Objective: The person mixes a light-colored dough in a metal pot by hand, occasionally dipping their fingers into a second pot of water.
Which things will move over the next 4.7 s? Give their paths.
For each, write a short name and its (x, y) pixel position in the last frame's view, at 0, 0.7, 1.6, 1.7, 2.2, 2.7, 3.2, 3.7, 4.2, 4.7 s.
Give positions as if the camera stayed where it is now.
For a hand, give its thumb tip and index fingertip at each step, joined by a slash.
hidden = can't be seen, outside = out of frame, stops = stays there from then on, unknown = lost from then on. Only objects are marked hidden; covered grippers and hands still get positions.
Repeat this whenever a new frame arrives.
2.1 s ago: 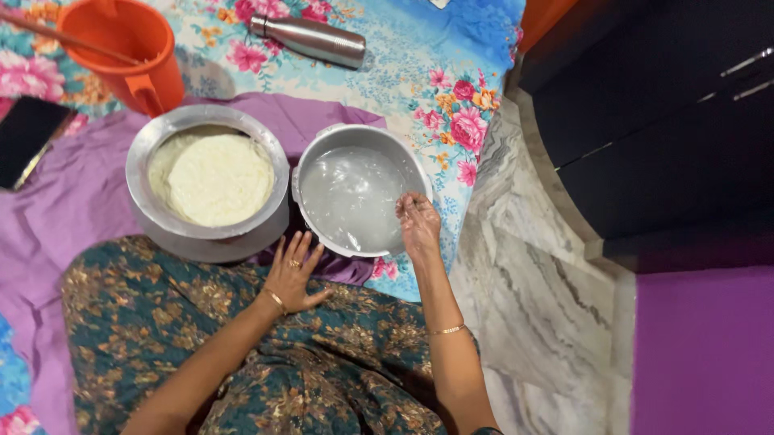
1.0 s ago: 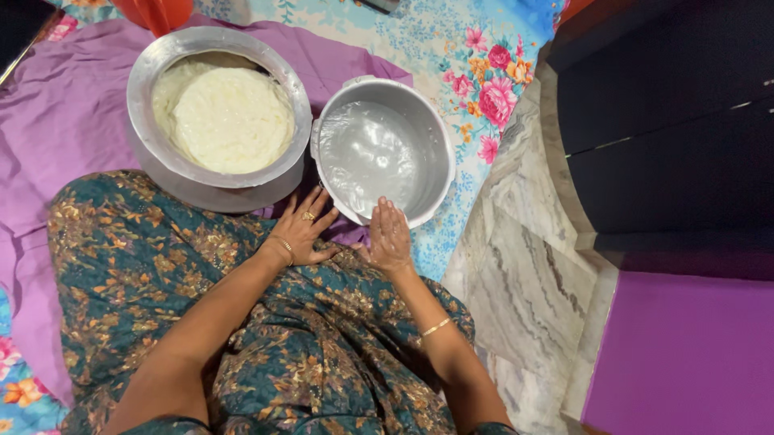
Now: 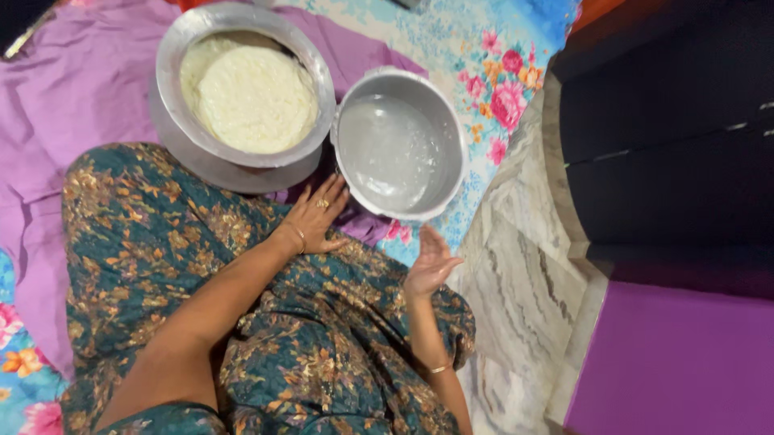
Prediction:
left hand: (345, 245)/(350, 193) (344, 268)/(361, 238) (351, 270)/(372, 229) (352, 269)/(367, 228) (339, 229)/(332, 180) (338, 225)/(337, 173) (337, 225)/(336, 169) (340, 235)/(339, 179) (339, 235)/(338, 177) (338, 229)/(331, 169)
right hand: (462, 260)/(434, 231) (403, 234)/(414, 232) (440, 225)/(432, 228) (442, 214)/(424, 209) (417, 237)/(435, 208) (389, 231)/(402, 199) (352, 201)/(348, 185) (266, 70)/(278, 62) (327, 106)/(325, 112) (410, 150)/(426, 138)

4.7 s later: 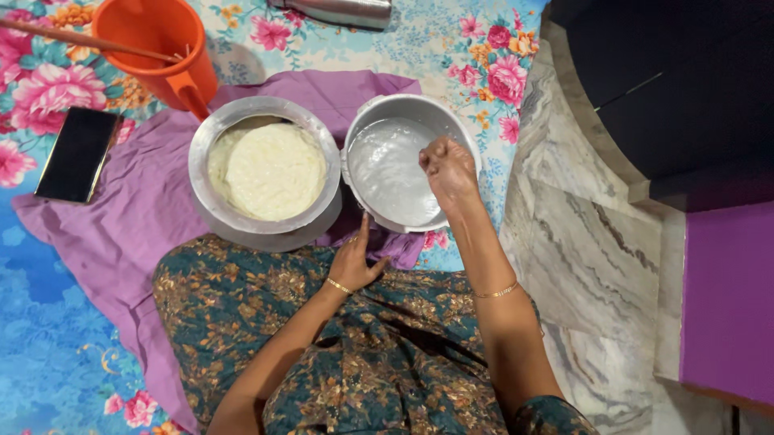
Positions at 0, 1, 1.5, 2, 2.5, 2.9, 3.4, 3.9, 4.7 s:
left hand: (388, 260)/(364, 212) (393, 254)/(356, 214) (393, 252)/(356, 211) (396, 256)/(361, 228) (395, 255)/(360, 221) (395, 257)/(359, 218) (397, 267)/(368, 222) (290, 307)/(291, 261) (269, 297)/(265, 245)
right hand: (425, 169)/(434, 154) (415, 177)/(414, 171) (429, 160)/(424, 163) (415, 166)/(409, 157) (393, 155)/(394, 152) (391, 210)/(393, 206) (431, 207)/(431, 201) (416, 174)/(419, 167) (386, 158)/(384, 144)

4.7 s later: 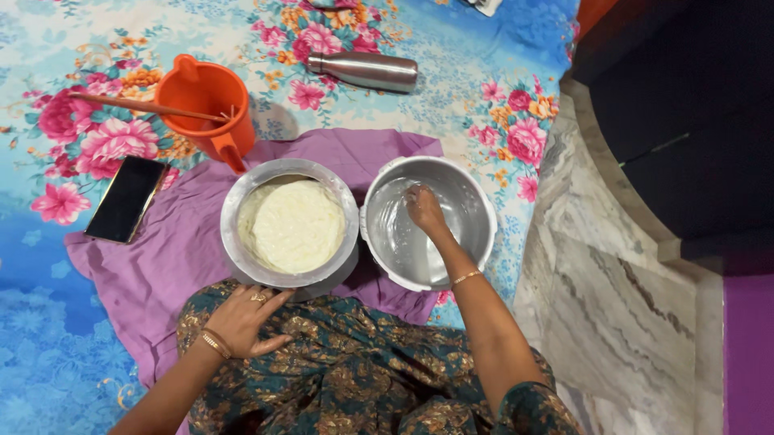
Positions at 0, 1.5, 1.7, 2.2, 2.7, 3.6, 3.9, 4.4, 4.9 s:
left hand: (287, 336)/(287, 286) (396, 310)/(381, 256) (395, 307)/(379, 253) (399, 310)/(382, 254) (403, 305)/(387, 249) (401, 304)/(389, 256) (402, 304)/(390, 255) (403, 306)/(394, 262) (406, 304)/(403, 272)
right hand: (408, 200)/(406, 188) (404, 210)/(413, 216) (395, 219)/(397, 228) (426, 207)/(419, 207) (442, 210)/(431, 210) (329, 208)/(323, 193) (322, 209)/(328, 203) (310, 229)/(299, 212) (301, 223)/(293, 209)

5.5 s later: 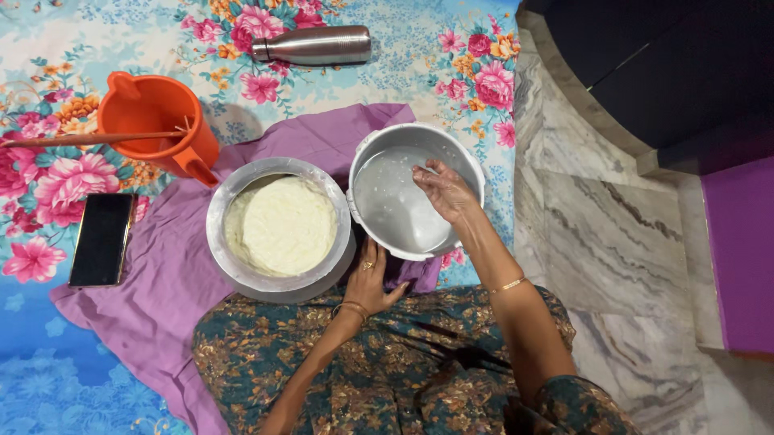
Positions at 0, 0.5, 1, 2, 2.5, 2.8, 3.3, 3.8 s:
right hand: (423, 178)/(427, 165) (427, 169)/(423, 163) (377, 182)/(380, 183) (409, 163)/(411, 164) (359, 193)/(363, 196) (392, 244)/(397, 247) (430, 194)/(429, 195) (388, 148)/(384, 146)

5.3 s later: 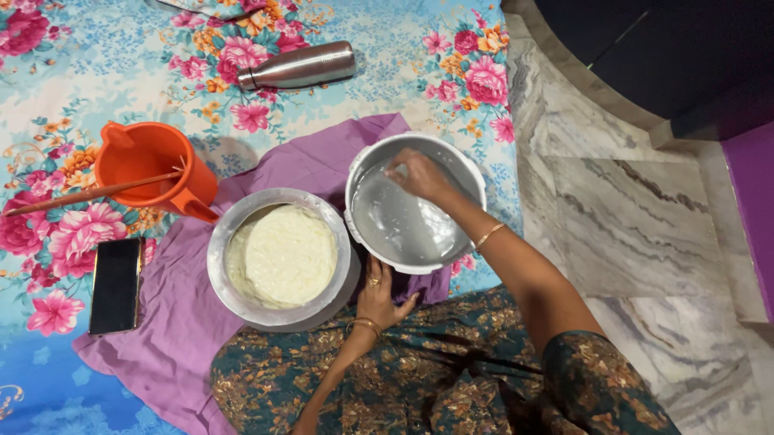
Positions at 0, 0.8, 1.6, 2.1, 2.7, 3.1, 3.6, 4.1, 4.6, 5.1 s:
left hand: (415, 295)/(381, 255) (413, 292)/(379, 253) (413, 294)/(378, 254) (416, 294)/(383, 255) (414, 295)/(380, 255) (417, 295)/(384, 256) (417, 292)/(382, 251) (415, 287)/(381, 248) (414, 297)/(379, 257) (419, 321)/(390, 283)
right hand: (389, 176)/(392, 170) (440, 213)/(446, 214) (410, 165)/(407, 170) (385, 175)/(393, 181) (418, 228)/(431, 224) (432, 191)/(431, 188) (384, 156)/(386, 156) (380, 232)/(388, 235) (452, 208)/(451, 202) (443, 207)/(441, 202)

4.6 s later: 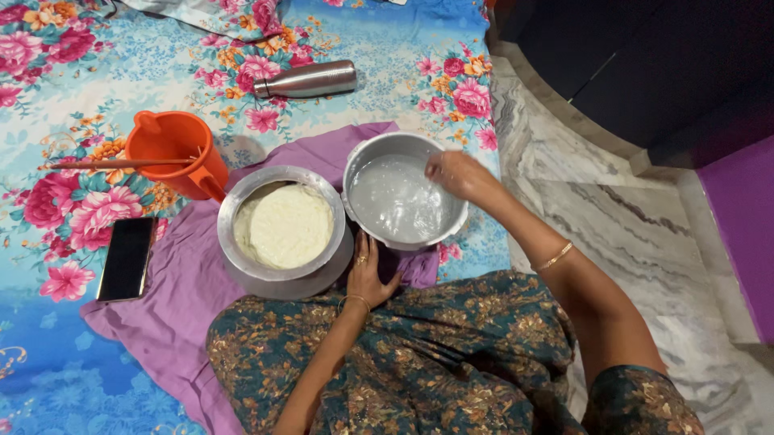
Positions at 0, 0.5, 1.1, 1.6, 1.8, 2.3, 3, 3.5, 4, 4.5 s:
left hand: (401, 274)/(369, 233) (404, 287)/(377, 246) (414, 275)/(410, 236) (419, 271)/(408, 230) (421, 268)/(407, 227) (414, 259)/(393, 218) stops
right hand: (432, 183)/(432, 180) (426, 194)/(425, 191) (421, 158)/(416, 162) (439, 154)/(419, 156) (432, 168)/(419, 159) (427, 176)/(423, 165) (432, 182)/(424, 180) (434, 190)/(422, 167) (432, 183)/(426, 180) (434, 195)/(426, 165)

